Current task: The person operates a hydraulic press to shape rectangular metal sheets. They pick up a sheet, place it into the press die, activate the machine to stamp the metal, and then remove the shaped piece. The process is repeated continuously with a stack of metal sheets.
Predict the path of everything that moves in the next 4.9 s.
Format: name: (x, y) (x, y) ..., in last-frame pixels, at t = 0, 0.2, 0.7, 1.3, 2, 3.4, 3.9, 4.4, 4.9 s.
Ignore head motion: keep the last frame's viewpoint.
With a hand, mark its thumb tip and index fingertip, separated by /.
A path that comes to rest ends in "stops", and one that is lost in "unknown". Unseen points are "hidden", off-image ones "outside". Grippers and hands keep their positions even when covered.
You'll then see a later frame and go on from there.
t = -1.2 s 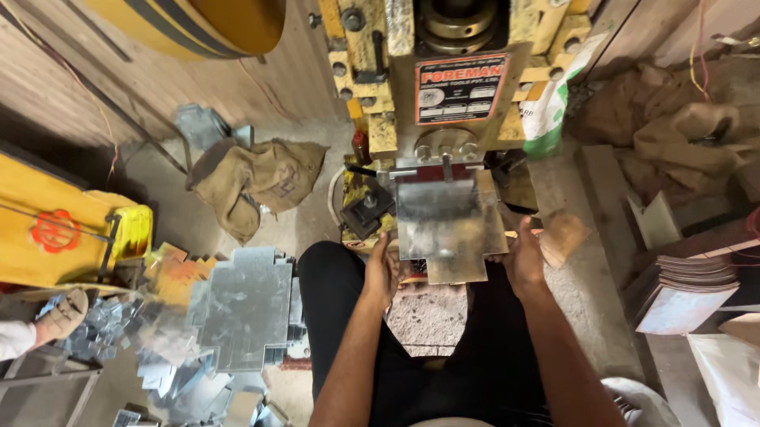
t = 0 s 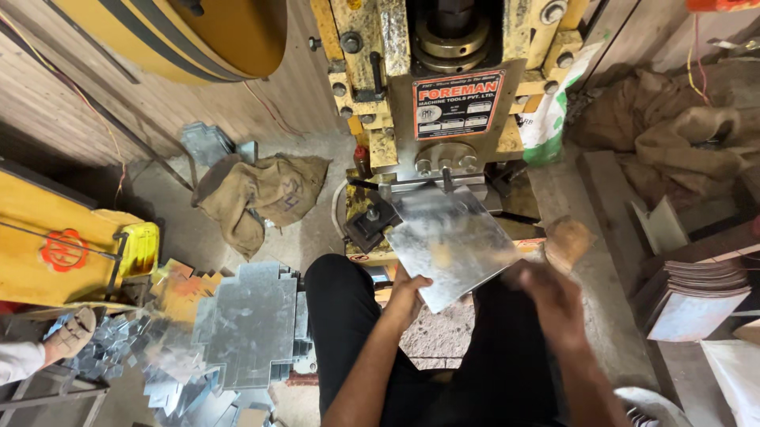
notched galvanized metal sheet: (451, 246) (447, 234) (452, 226) (452, 234) (450, 230) (440, 222) (445, 227) (445, 224) (438, 207)
left hand: (430, 282)/(415, 249) (413, 260)/(415, 249) (404, 250)/(416, 253) (406, 260)/(408, 251) (405, 269)/(403, 251) (406, 255)/(396, 240) (406, 266)/(403, 247) (437, 295)/(448, 284) (442, 225)/(446, 243)
right hand: (523, 274)/(514, 268) (513, 256)/(512, 238) (507, 260)/(506, 250) (509, 268)/(512, 247) (505, 258)/(504, 233) (468, 264)/(455, 263) (466, 261)/(459, 265) (469, 258)/(461, 262) (500, 258)/(479, 267)

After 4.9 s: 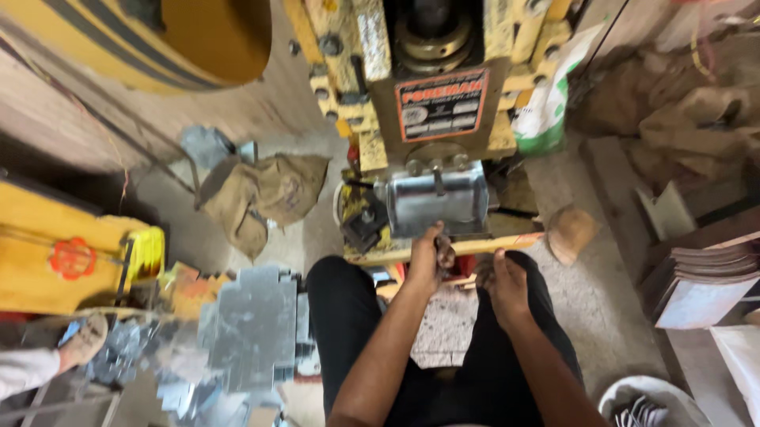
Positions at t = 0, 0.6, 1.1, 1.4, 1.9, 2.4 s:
notched galvanized metal sheet: (437, 203) (451, 247) (442, 208) (442, 202) (446, 200) (438, 204)
left hand: (442, 221)/(445, 239) (377, 244)/(409, 243) (415, 244)/(395, 217) (412, 237)/(395, 210) (413, 230)/(389, 240) (412, 248)/(382, 224)
right hand: (501, 253)/(480, 262) (505, 235)/(508, 217) (462, 239)/(494, 202) (465, 227)/(493, 194) (468, 226)/(495, 203) (477, 221)/(488, 206)

